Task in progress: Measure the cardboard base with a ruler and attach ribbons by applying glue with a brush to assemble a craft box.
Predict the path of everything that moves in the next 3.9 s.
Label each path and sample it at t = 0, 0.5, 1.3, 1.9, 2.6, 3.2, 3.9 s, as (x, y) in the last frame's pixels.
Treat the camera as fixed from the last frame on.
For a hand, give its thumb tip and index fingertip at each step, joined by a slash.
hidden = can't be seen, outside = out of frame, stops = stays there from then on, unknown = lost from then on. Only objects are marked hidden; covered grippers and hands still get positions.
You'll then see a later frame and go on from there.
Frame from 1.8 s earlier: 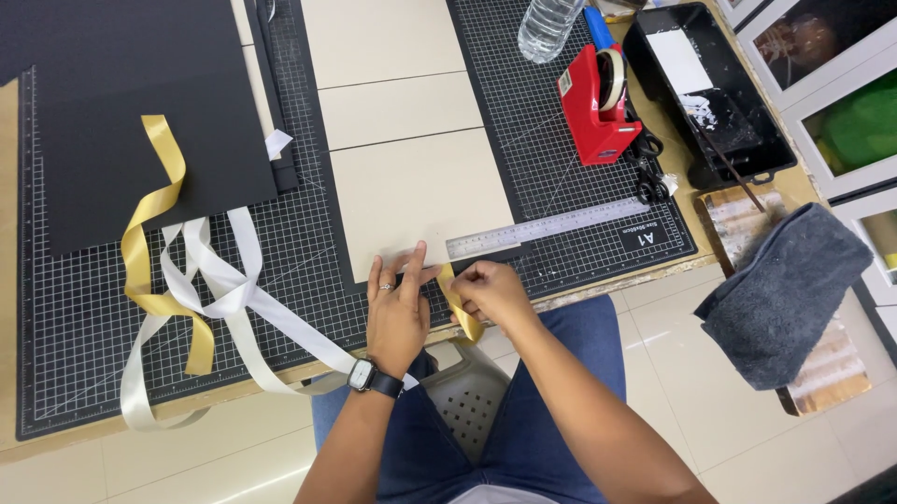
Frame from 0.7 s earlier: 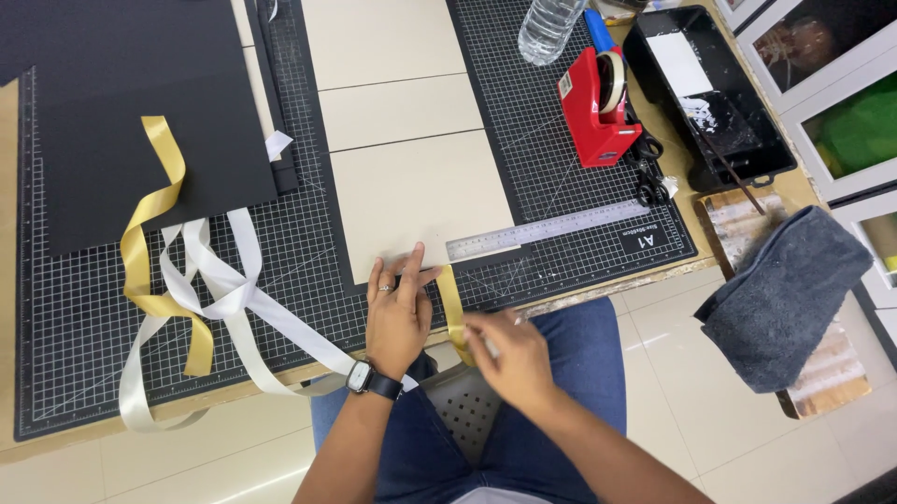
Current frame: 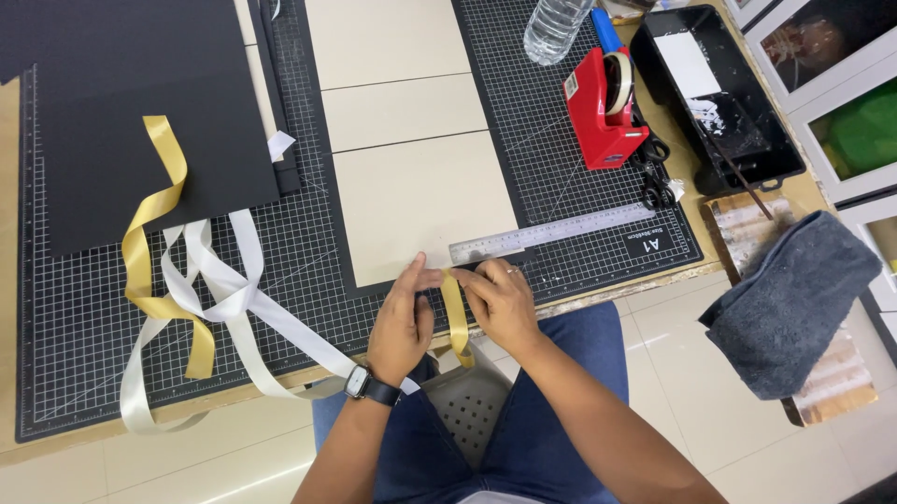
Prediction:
left hand: (420, 302)/(421, 254) (421, 301)/(421, 254) (427, 317)/(427, 271) (426, 319)/(421, 272) (423, 322)/(428, 273) (407, 310)/(392, 267) (401, 309)/(383, 268)
right hand: (465, 280)/(460, 285) (473, 277)/(458, 269) (479, 279)/(462, 269) (451, 382)/(463, 357) (467, 417)/(459, 411) (473, 297)/(465, 287) (464, 304)/(462, 285)

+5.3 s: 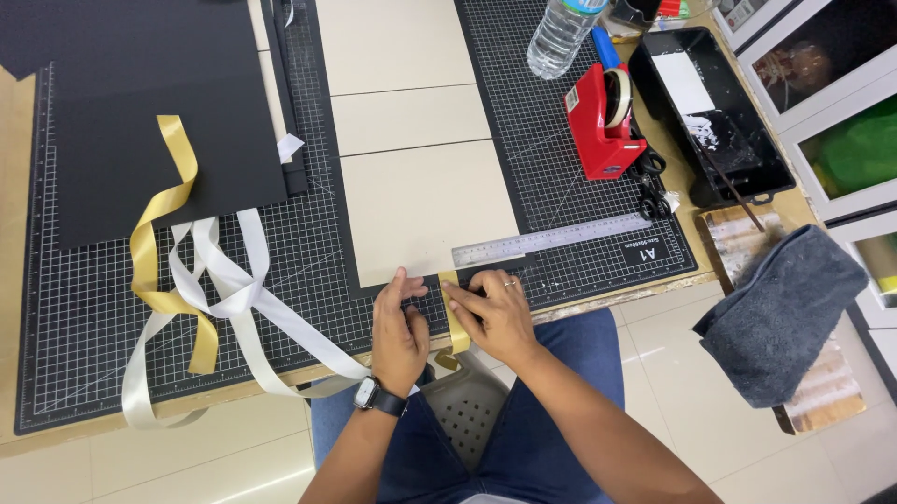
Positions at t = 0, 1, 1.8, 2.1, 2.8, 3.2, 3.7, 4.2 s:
right hand: (453, 303)/(444, 288) (516, 262)/(512, 259) (606, 133)/(610, 134) (613, 133)/(618, 132) (626, 156)/(631, 157) (616, 162)/(615, 170) (614, 172)/(615, 175) (566, 241)/(589, 195)

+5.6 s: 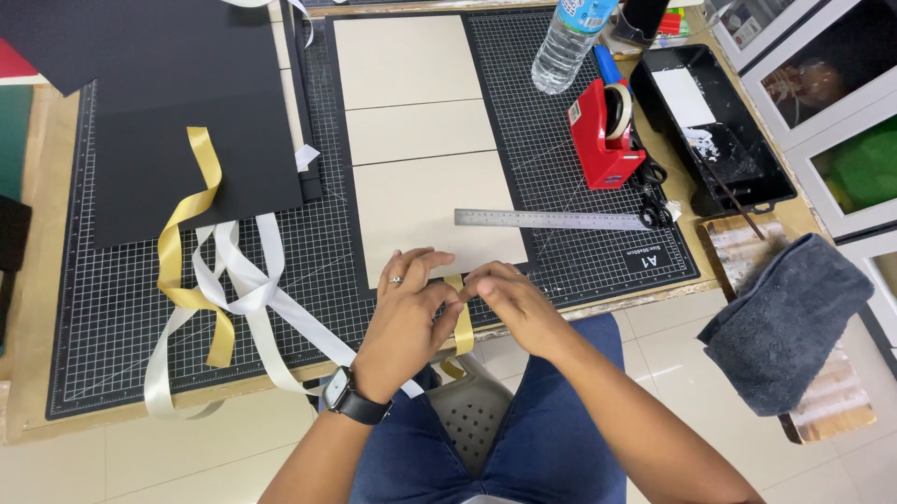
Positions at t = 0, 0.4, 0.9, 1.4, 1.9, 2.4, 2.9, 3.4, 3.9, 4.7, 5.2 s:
strip of clear tape: (461, 293) (451, 283) (448, 282) stops
left hand: (459, 308)/(455, 308) (435, 291)/(435, 292) (429, 285)/(430, 287) (433, 273)/(429, 274) (431, 276)/(426, 277) (431, 277)/(426, 280) (429, 280)/(424, 281) (428, 281)/(424, 281) (437, 270)/(413, 266) (427, 273)/(408, 258) (431, 274)/(407, 254)
right hand: (484, 280)/(460, 296) (499, 252)/(460, 276) (463, 281)/(461, 283) (467, 269)/(469, 266) (463, 271)/(465, 269) (465, 272)/(466, 269) (463, 272)/(465, 269) (460, 273)/(464, 269) (457, 272)/(479, 249) (468, 271)/(478, 243) (467, 271)/(478, 242)

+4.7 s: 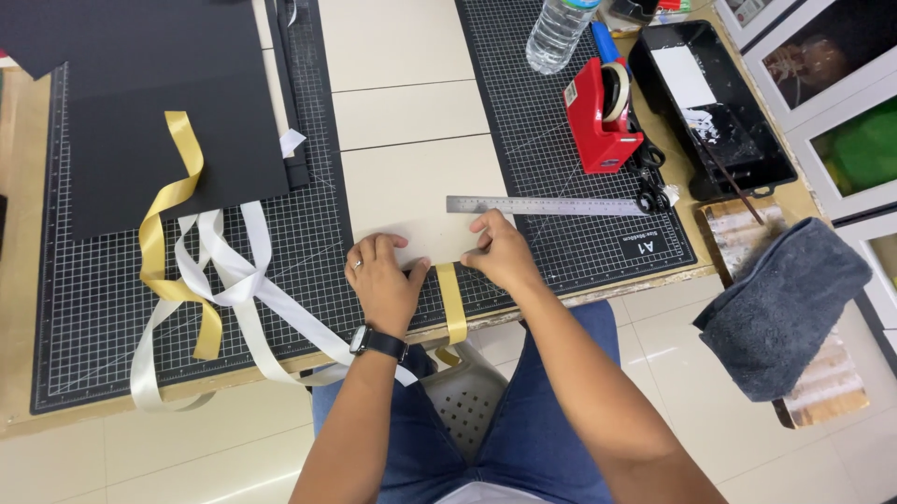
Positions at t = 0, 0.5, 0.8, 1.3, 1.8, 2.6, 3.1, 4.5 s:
steel ruler: (547, 206) (547, 206) (547, 206) (547, 206) (547, 206) (547, 206) (552, 199) (600, 234)
left hand: (423, 264)/(403, 249) (427, 265)/(402, 244) (419, 263)/(400, 246) (422, 266)/(397, 239) (421, 260)/(391, 231) (408, 263)/(390, 225) (395, 259)/(382, 226) (320, 246)/(264, 249)
right hand: (465, 261)/(475, 233) (464, 261)/(475, 231) (445, 264)/(468, 228) (461, 259)/(474, 220) (462, 250)/(478, 216) (440, 264)/(470, 214) (551, 206)/(562, 176) (503, 251)/(538, 221)

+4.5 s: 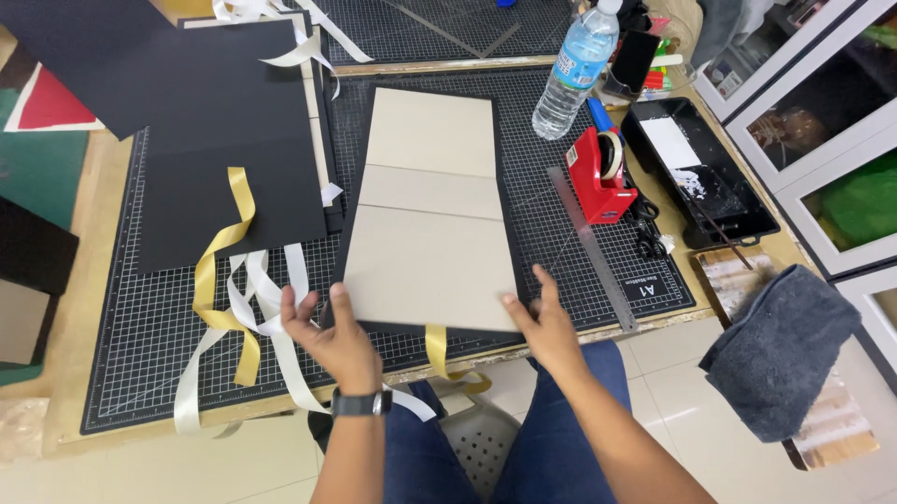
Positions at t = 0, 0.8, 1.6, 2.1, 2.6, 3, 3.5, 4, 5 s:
three-panel cardboard base with black border: (430, 196) (443, 315) (438, 94) (442, 203) (425, 203) (429, 201) stops
steel ruler: (591, 248) (591, 248) (591, 248) (591, 248) (591, 248) (577, 236) (602, 266) (582, 280) (572, 295)
left hand: (341, 289)/(291, 292) (22, 502)/(115, 466) (265, 441)/(228, 346) (353, 358)/(321, 321) (396, 366)/(359, 327) (415, 348)/(382, 307) (400, 350)/(381, 324) (434, 359)/(387, 307) (471, 332)/(449, 292)
right hand: (505, 296)/(537, 270) (411, 295)/(414, 254) outside (513, 155)/(516, 143) (511, 181)/(523, 163) (602, 298)/(618, 285) (641, 347)/(647, 318) (645, 303)/(646, 316) (575, 302)/(564, 288)

